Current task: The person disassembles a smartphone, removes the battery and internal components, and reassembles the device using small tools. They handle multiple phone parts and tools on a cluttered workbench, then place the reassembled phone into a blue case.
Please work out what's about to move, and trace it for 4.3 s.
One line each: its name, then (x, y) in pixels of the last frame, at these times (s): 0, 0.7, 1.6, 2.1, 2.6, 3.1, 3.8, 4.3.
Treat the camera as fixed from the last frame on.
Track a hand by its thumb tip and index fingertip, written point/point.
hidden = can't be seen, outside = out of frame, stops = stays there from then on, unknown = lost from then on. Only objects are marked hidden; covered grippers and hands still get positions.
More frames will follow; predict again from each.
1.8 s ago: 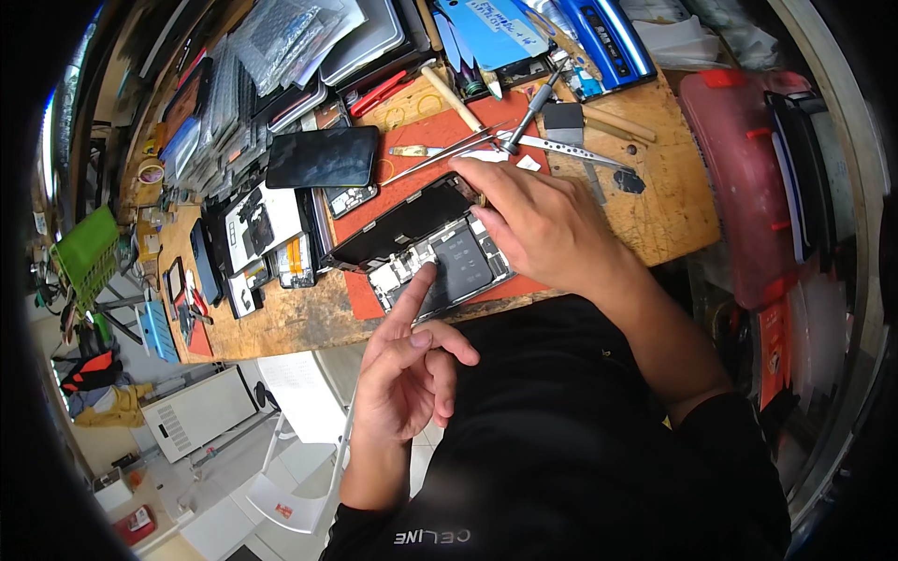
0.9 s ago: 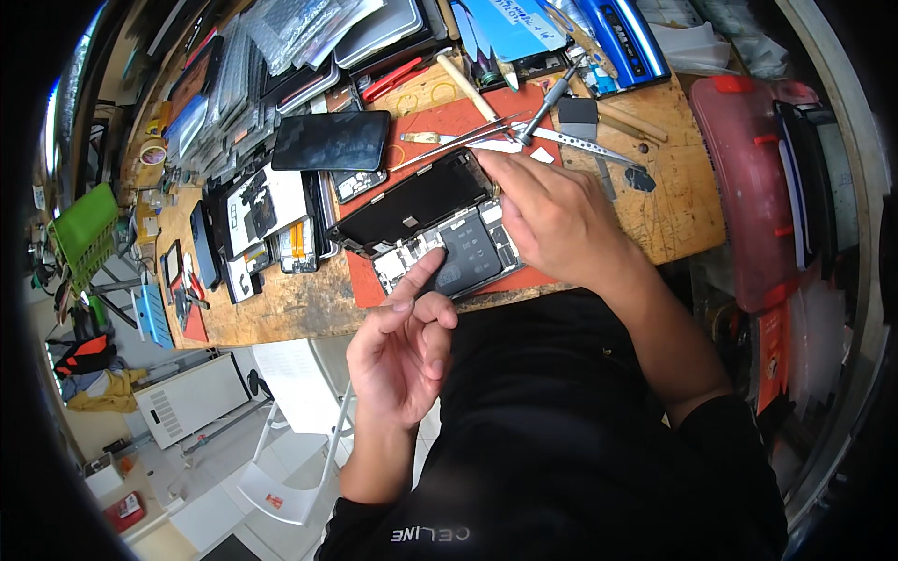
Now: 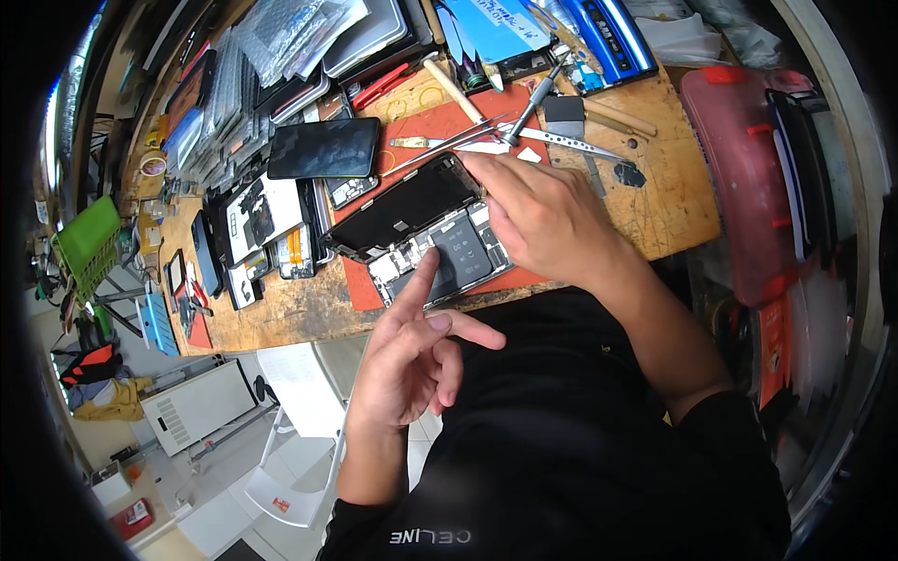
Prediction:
left hand: (430, 319)/(432, 254) (382, 297)/(428, 246) (418, 258)/(420, 250) (416, 271)/(422, 248) (400, 263)/(397, 248) (382, 323)/(399, 265) (370, 311)/(398, 264) (356, 294)/(394, 260)

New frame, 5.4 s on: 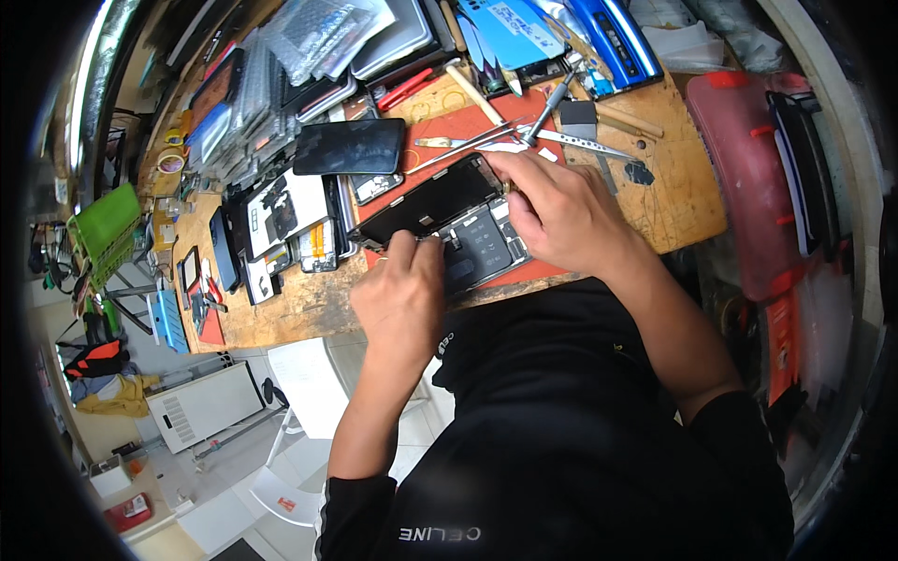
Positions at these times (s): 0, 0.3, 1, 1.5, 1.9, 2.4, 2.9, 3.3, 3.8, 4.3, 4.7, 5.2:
opened phone body with battery: (467, 251) (467, 251) (456, 221) (349, 151) (385, 155) stops
old black phone screen: (427, 203) (418, 214) (590, 165) (482, 240) (482, 240) (482, 240) (482, 240) (482, 240) (482, 240) (480, 249) (484, 250) (488, 253)
left hand: (434, 252)/(430, 250) (460, 259)/(453, 250) (468, 255)/(438, 198) (362, 183)/(337, 142) (436, 269)/(425, 249) (420, 258)/(410, 251) (373, 276)/(368, 262) (369, 268)/(358, 256) (378, 257)/(368, 245) (457, 239)/(442, 213) (475, 231)/(403, 178) (476, 229)/(392, 173)
right hand: (511, 199)/(492, 152) (472, 182)/(462, 142) (645, 185)/(639, 171) (599, 177)/(602, 160) (498, 174)/(482, 149) (483, 168)/(474, 151) (448, 195)/(440, 183) (449, 198)/(435, 188) (448, 206)/(440, 203) (447, 204)/(444, 196) (451, 197)/(434, 188) (449, 203)/(436, 194)

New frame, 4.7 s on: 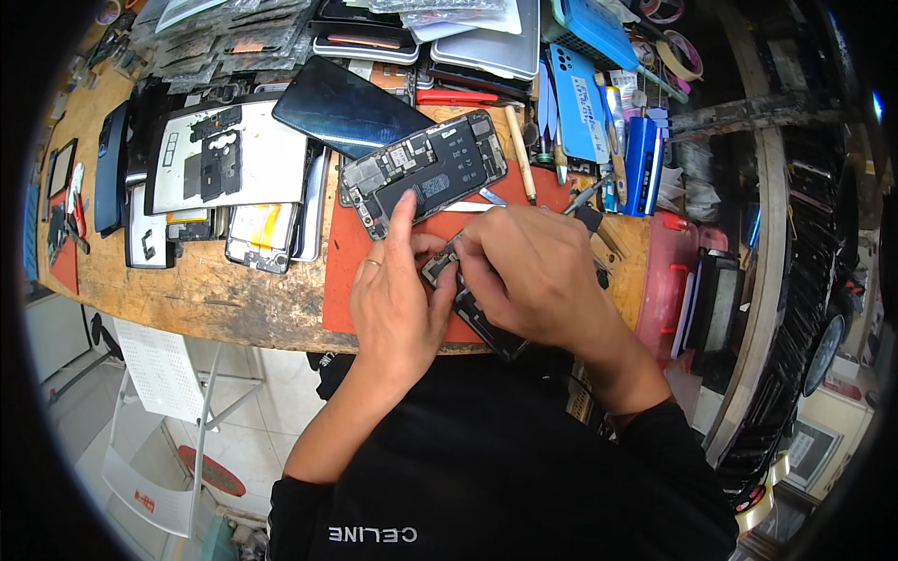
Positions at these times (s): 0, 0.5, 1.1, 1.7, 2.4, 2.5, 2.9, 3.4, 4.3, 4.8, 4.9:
old black phone screen: (474, 309) (480, 314) (479, 301) (491, 294) (491, 305) (491, 306) (493, 309) (492, 299) (497, 295) (490, 308) (491, 308)
small brass screwdriver: hidden hidden (458, 236) hidden hidden hidden hidden hidden (498, 232) hidden hidden
left hand: (444, 272)/(406, 191) (446, 270)/(398, 181) (431, 258)/(432, 244) (430, 260)/(423, 264) (450, 257)/(452, 251) (448, 259)/(450, 253) (441, 249)/(440, 239) (443, 238)/(444, 232) (445, 242)/(442, 243) (457, 253)/(454, 248) (460, 250)/(456, 244)
right hand: (469, 249)/(474, 243) (460, 252)/(466, 246) (484, 254)/(484, 235) (490, 220)/(506, 205) (487, 259)/(483, 242) (493, 256)/(477, 234) (491, 251)/(472, 223) (498, 238)/(493, 222) (507, 232)/(523, 217) (487, 252)/(481, 226) (502, 252)/(486, 225)

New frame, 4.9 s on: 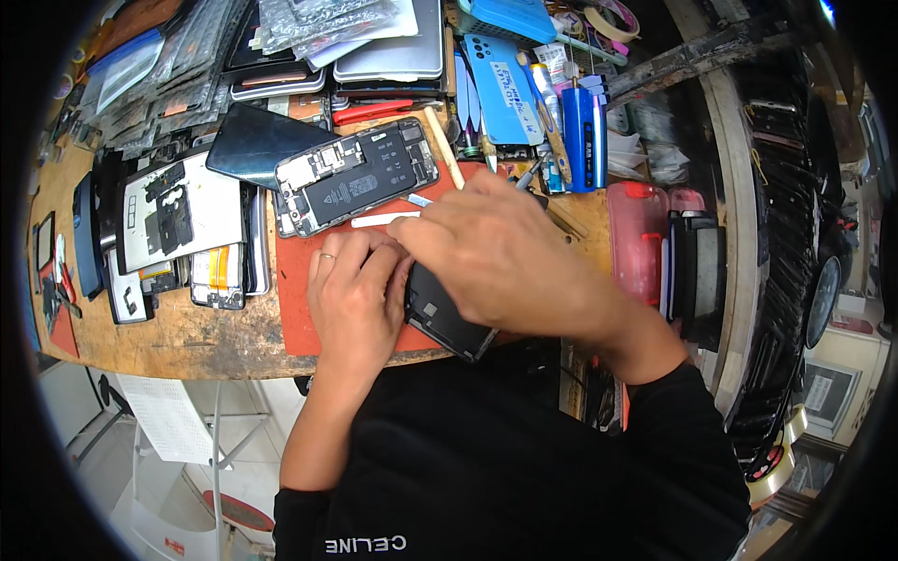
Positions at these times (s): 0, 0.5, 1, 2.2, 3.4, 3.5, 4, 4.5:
old black phone screen: (442, 311) (438, 301) (446, 302) (434, 295) (631, 163) (592, 179) (469, 247) (455, 261)
earpiece speaker flex cable: hidden hidden hidden (378, 268) (390, 291) stops
white handwritten label: hidden hidden hidden hidden (617, 136) (570, 152) (433, 235) (418, 253)
left hand: (405, 259)/(399, 254) (397, 255)/(398, 244) (404, 258)/(404, 248) (371, 273)/(366, 262) (351, 288)/(351, 278) (349, 284)/(353, 272) (395, 217)/(396, 204) (360, 219)/(366, 209)
right hand: (437, 255)/(415, 231) (442, 250)/(435, 230) (441, 232)/(454, 207) (464, 357)/(485, 284) (689, 255)/(563, 176) (662, 264)/(526, 205) (556, 311)/(413, 273) (537, 315)/(401, 285)

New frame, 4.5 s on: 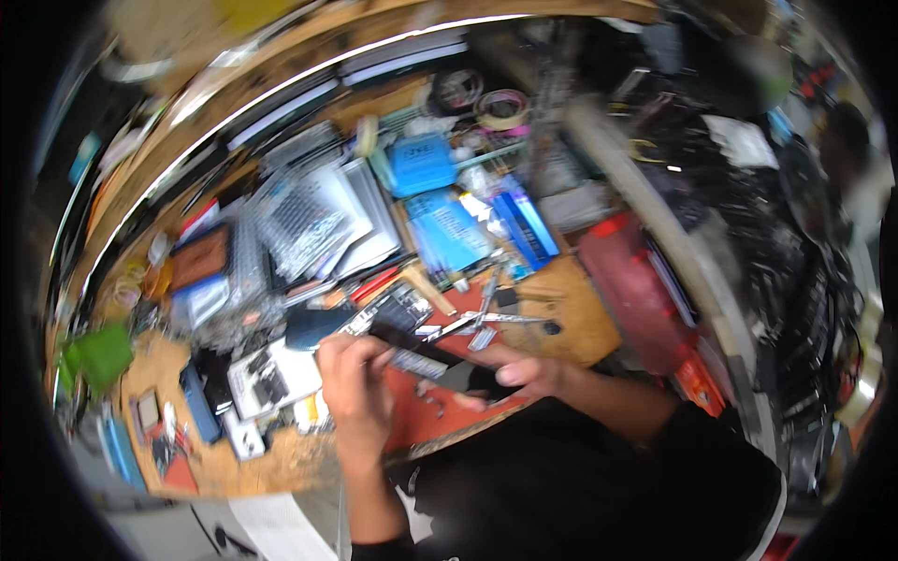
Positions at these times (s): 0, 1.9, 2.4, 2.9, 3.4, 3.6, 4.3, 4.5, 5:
opened phone body with battery: (393, 311) (385, 370) (374, 339) (394, 338) stops
blue screen box lid: (421, 163) (421, 163) (421, 163) (414, 161) (401, 356) (403, 367) (412, 362) (411, 357) (428, 287)
blue screen box base: hidden hidden hidden hidden hidden hidden (389, 377) (388, 380) (361, 359)
left hand: (382, 357)/(376, 351) (378, 333)/(350, 331) (395, 401)/(301, 398) (358, 426)/(366, 431) (403, 393)/(412, 341) (419, 413)/(419, 354) (442, 416)/(416, 350) (426, 415)/(414, 349) (367, 375)/(380, 340)
right hand: (500, 375)/(423, 388) (436, 312)/(401, 346) (425, 351)/(408, 298) (432, 191)/(426, 160) (478, 393)/(454, 378) (479, 418)/(451, 375) (466, 433)/(424, 337) (472, 431)/(430, 342) (497, 325)/(442, 320)

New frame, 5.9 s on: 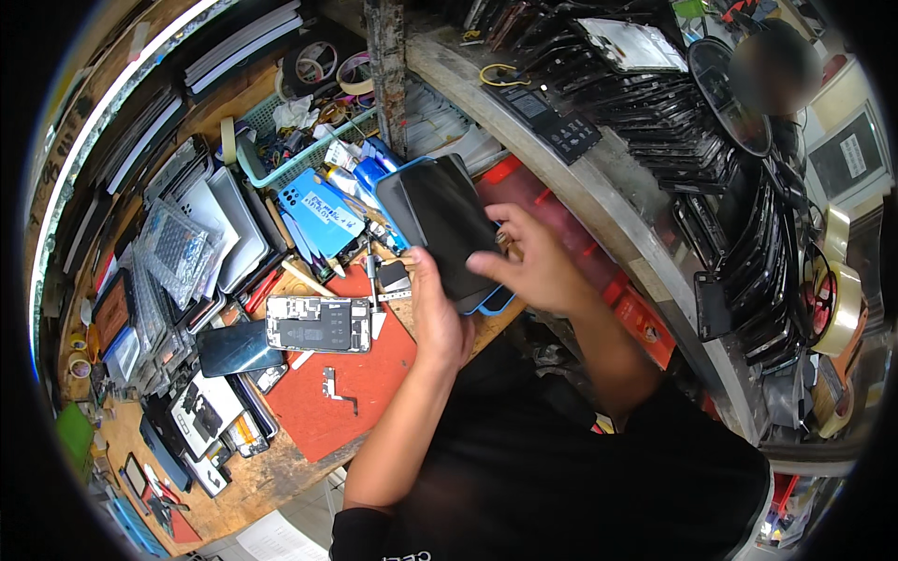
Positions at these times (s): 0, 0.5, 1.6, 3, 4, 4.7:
earpiece speaker flex cable: (337, 388) (337, 388) (342, 392) hidden (315, 384) (319, 379)
blue screen box base: (438, 236) (506, 249) (538, 221) stops
new replacement phone screen: (449, 224) (507, 194) (363, 447) (355, 419) (352, 403) (344, 399)
left hand: (408, 248)/(448, 226) (510, 245)/(458, 195) (370, 468)/(360, 456) (357, 450)/(332, 440) (320, 410)/(308, 402) (327, 399)/(310, 389)
right hand: (465, 265)/(479, 213) (572, 199)/(564, 182) (370, 372)/(341, 367) (390, 328)/(379, 318) (350, 376)/(333, 370) (357, 369)/(330, 366)

